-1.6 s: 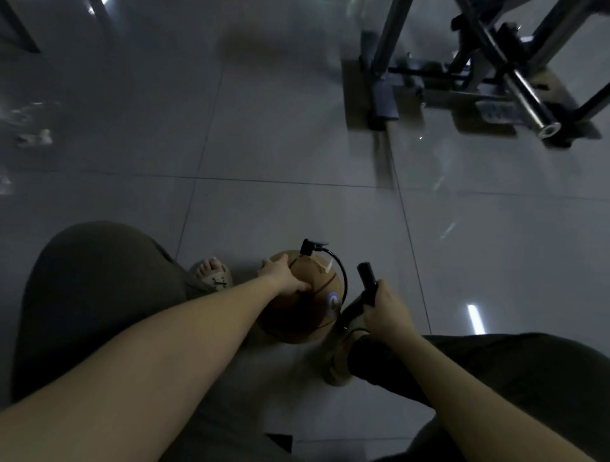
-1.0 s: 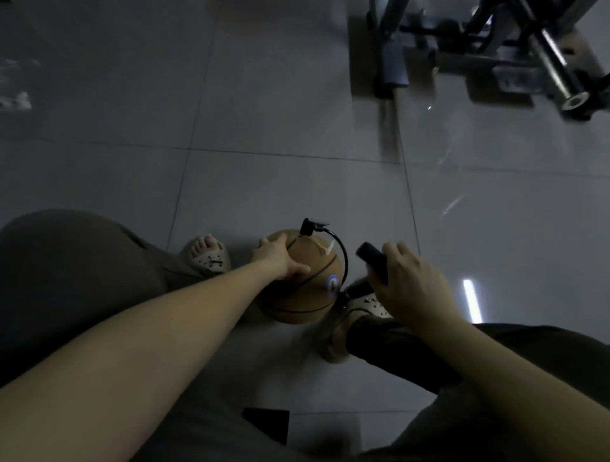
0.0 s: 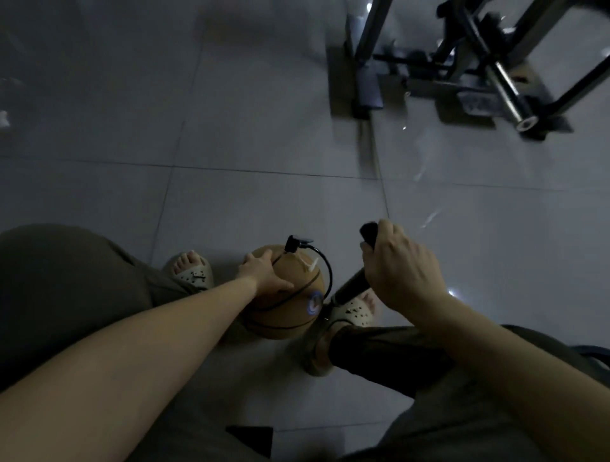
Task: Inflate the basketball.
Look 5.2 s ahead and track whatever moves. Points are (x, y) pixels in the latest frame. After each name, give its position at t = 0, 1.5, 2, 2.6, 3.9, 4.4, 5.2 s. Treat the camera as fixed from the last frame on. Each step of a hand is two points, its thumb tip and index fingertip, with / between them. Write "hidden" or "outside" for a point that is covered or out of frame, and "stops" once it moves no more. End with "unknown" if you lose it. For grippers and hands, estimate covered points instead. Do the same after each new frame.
black hand pump with hose: (356, 283) (347, 299) (339, 287) (343, 293) (340, 290) (348, 288) (336, 292)
right hand: (364, 240)/(379, 240) (358, 303)/(353, 267) (343, 281)/(339, 261) (347, 273)/(344, 249) (342, 263)/(341, 243) (354, 262)/(354, 246) (338, 274)/(340, 258)

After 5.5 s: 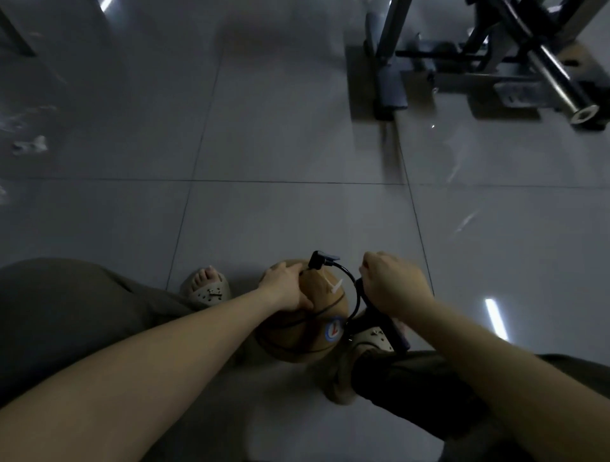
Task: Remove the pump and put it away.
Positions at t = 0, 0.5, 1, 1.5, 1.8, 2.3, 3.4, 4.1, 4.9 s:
brown basketball: (301, 311) (300, 309) (299, 315) (301, 306) (301, 305) (301, 305) (294, 309) (292, 306) (288, 305)
black hand pump with hose: (370, 318) (368, 308) (368, 305) (371, 297) (371, 293) (368, 290) (361, 295) (352, 291) (347, 283)
left hand: (318, 307)/(302, 269) (310, 305)/(299, 266) (323, 269)/(311, 264) (331, 261)/(327, 258) (341, 265)/(326, 257) (335, 268)/(326, 257) (306, 264)/(306, 258) (300, 258)/(298, 258) (280, 257)/(265, 268)
right hand: (364, 265)/(370, 271) (331, 257)/(339, 261) (322, 259)/(329, 266) (336, 250)/(345, 258) (325, 248)/(345, 266) (329, 248)/(345, 270) (310, 262)/(318, 263) (305, 267)/(322, 263) (280, 284)/(284, 275)

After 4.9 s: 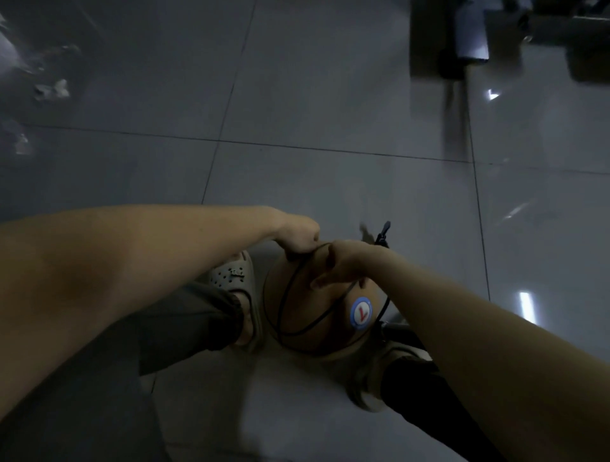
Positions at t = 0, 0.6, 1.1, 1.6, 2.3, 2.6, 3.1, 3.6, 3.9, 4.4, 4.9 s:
brown basketball: (319, 301) (312, 298) (312, 306) (316, 302) (305, 253) (327, 261) stops
black hand pump with hose: (405, 334) (405, 334) (405, 334) (405, 334) (405, 334) (405, 334) (405, 334) (459, 339) (502, 392) (539, 461) (603, 454)
small metal inflation needle: hidden hidden hidden (275, 227) (296, 211) (306, 203) (358, 231) (354, 248) (373, 222) (401, 258) (415, 237)
left hand: (314, 244)/(295, 256) (301, 250)/(290, 250) (284, 264)/(276, 269) (278, 229)/(274, 240) (292, 212)/(291, 221) (302, 199)/(296, 210) (350, 235)/(350, 236) (352, 251)/(353, 251) (362, 228)/(361, 229) (388, 265)/(391, 266) (414, 232)/(414, 230)
right hand: (314, 282)/(318, 268) (290, 315)/(315, 242) (295, 333)/(305, 252) (297, 326)/(310, 246) (309, 271)/(321, 213) (359, 220)/(367, 205) (392, 273)/(402, 262) (394, 241)/(394, 237) (413, 266)/(420, 223) (438, 277)/(435, 262) (431, 249)/(423, 256)

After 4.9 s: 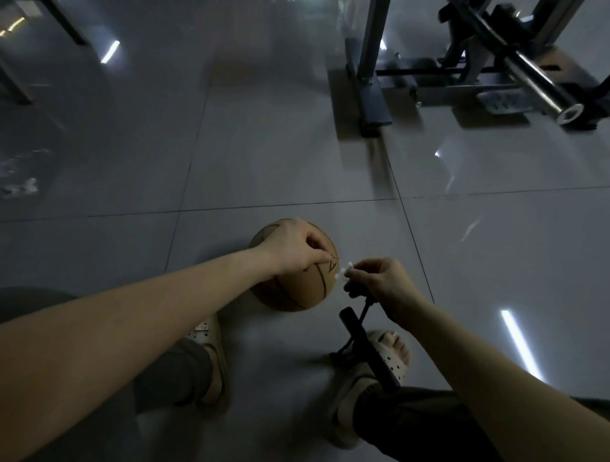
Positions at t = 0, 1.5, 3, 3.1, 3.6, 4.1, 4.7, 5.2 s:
black hand pump with hose: (362, 348) (363, 342) (361, 343) (361, 348) (354, 371) (331, 446) hidden hidden
small metal inflation needle: (332, 261) (341, 268) (335, 267) (335, 267) (335, 268) (337, 247) hidden hidden
left hand: (330, 257)/(330, 256) (347, 269)/(340, 264) (336, 272)/(336, 269) (339, 274)/(339, 274) (331, 268)/(330, 271) (325, 254)/(329, 257) unknown
right hand: (348, 269)/(345, 276) (341, 268)/(337, 271) (337, 278)/(329, 281) (341, 280)/(334, 284) (352, 383)/(363, 351) (383, 302)/(398, 291) (547, 90)/(457, 70) (386, 179)/(364, 171)

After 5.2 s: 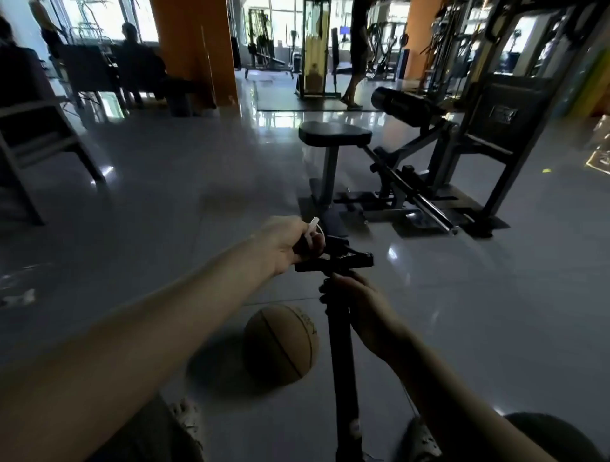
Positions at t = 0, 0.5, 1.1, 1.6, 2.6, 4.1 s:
brown basketball: (280, 344) (280, 344) (280, 344) (280, 344) (280, 344) (292, 325)
black hand pump with hose: (341, 348) (347, 353) (353, 351) (357, 352) (338, 335) (341, 386)
left hand: (304, 239)/(315, 234) (316, 258)/(320, 263) (356, 278)/(344, 284) (351, 282)/(340, 289) (332, 271)/(320, 268) (296, 348)/(292, 304)
right hand: (332, 274)/(324, 271) (337, 293)/(329, 306) (349, 283)/(332, 292) (347, 288)/(333, 298) (328, 325)/(326, 312) (335, 374)/(344, 369)

